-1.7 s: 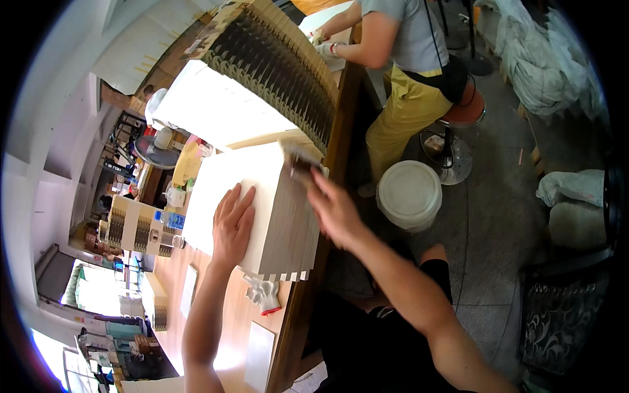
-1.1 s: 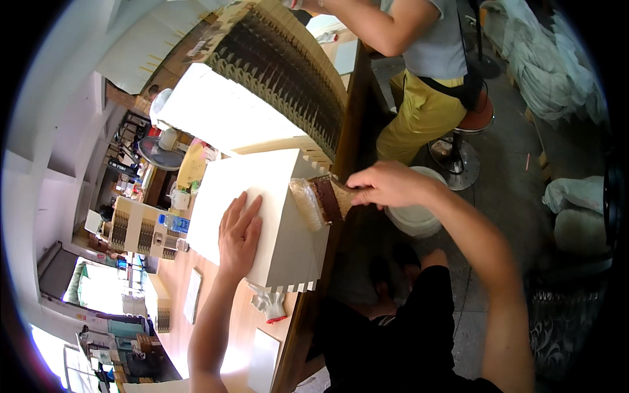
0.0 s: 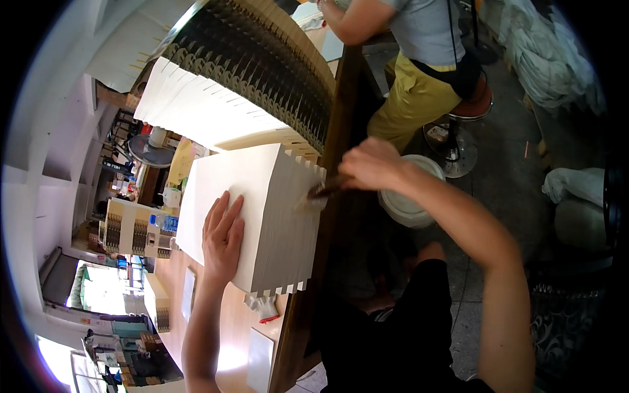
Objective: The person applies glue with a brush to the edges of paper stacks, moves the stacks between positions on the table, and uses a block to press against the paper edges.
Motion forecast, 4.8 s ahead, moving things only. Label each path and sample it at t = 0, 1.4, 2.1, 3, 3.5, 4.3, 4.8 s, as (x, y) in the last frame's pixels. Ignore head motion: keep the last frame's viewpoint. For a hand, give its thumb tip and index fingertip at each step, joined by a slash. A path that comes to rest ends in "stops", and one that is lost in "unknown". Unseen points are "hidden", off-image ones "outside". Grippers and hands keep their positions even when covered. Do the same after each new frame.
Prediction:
wide glue brush: (323, 191) (281, 271) (400, 249) hidden hidden (392, 220) (392, 220)
printed paper spine strip with white back: (259, 361) (259, 361) (259, 361) (259, 361) (270, 365) stops
left hand: (238, 220)/(239, 200) (236, 218)/(234, 207) (207, 234)/(210, 226) (268, 378)/(248, 376) (287, 385)/(253, 372) (255, 278)/(237, 253) (244, 275)/(231, 256)
right hand: (350, 184)/(358, 171) (337, 259)/(333, 265) (425, 237)/(430, 237) (320, 331)/(312, 326) (295, 344)/(261, 333) (274, 304)/(270, 299) (268, 327)/(262, 310)

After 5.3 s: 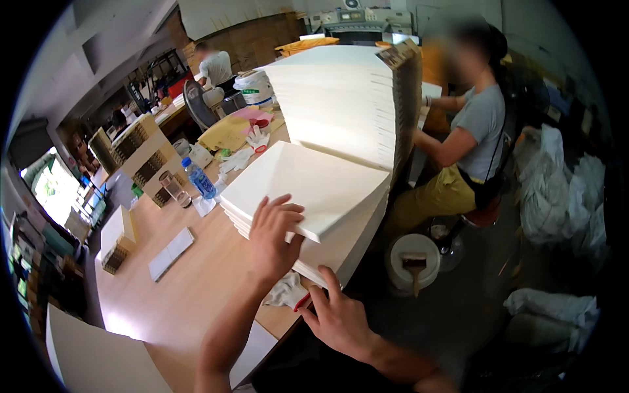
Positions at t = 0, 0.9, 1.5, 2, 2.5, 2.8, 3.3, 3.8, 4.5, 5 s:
cream paper book block: (307, 189) (215, 305) (209, 313) (209, 314) (208, 315) (208, 315) (204, 311) stops
white work glove with red cuff: (287, 292) (287, 292) (287, 292) (287, 292) (287, 292) (287, 292) (263, 283) (265, 294) (265, 294) (273, 287)
left hand: (297, 232)/(299, 220) (196, 341)/(206, 341) (198, 353)/(205, 353) (232, 385)/(213, 374) (230, 386)/(211, 374) (230, 386)/(212, 374) (253, 373)/(221, 349) (237, 374)/(220, 353) (225, 360)/(216, 355) (230, 348)/(255, 325)
right hand: (304, 310)/(315, 292) (256, 303)/(254, 297) (253, 308)/(255, 298) (257, 310)/(259, 305) (256, 311)/(257, 305) (256, 312)/(258, 305) (271, 292)/(267, 283) (276, 339)/(256, 318) (252, 322)/(255, 316) (288, 290)/(283, 285)

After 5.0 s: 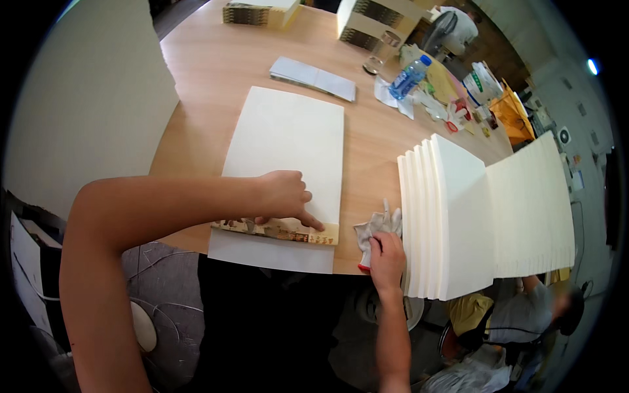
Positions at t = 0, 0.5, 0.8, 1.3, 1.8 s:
white work glove with red cuff: (378, 232) (243, 234) (278, 228) (313, 229) (393, 233)
printed paper spine strip with white back: (278, 230) (293, 237) (259, 228) (264, 227) (281, 221)
left hand: (264, 216)/(316, 230) (296, 215)/(318, 234) (288, 215)/(320, 230) (256, 209)/(317, 220) (248, 236)/(273, 217)
right hand: (372, 241)/(375, 234) (232, 247)/(227, 232) (286, 251)/(284, 244) (300, 251)/(303, 247) (379, 232)/(379, 226)

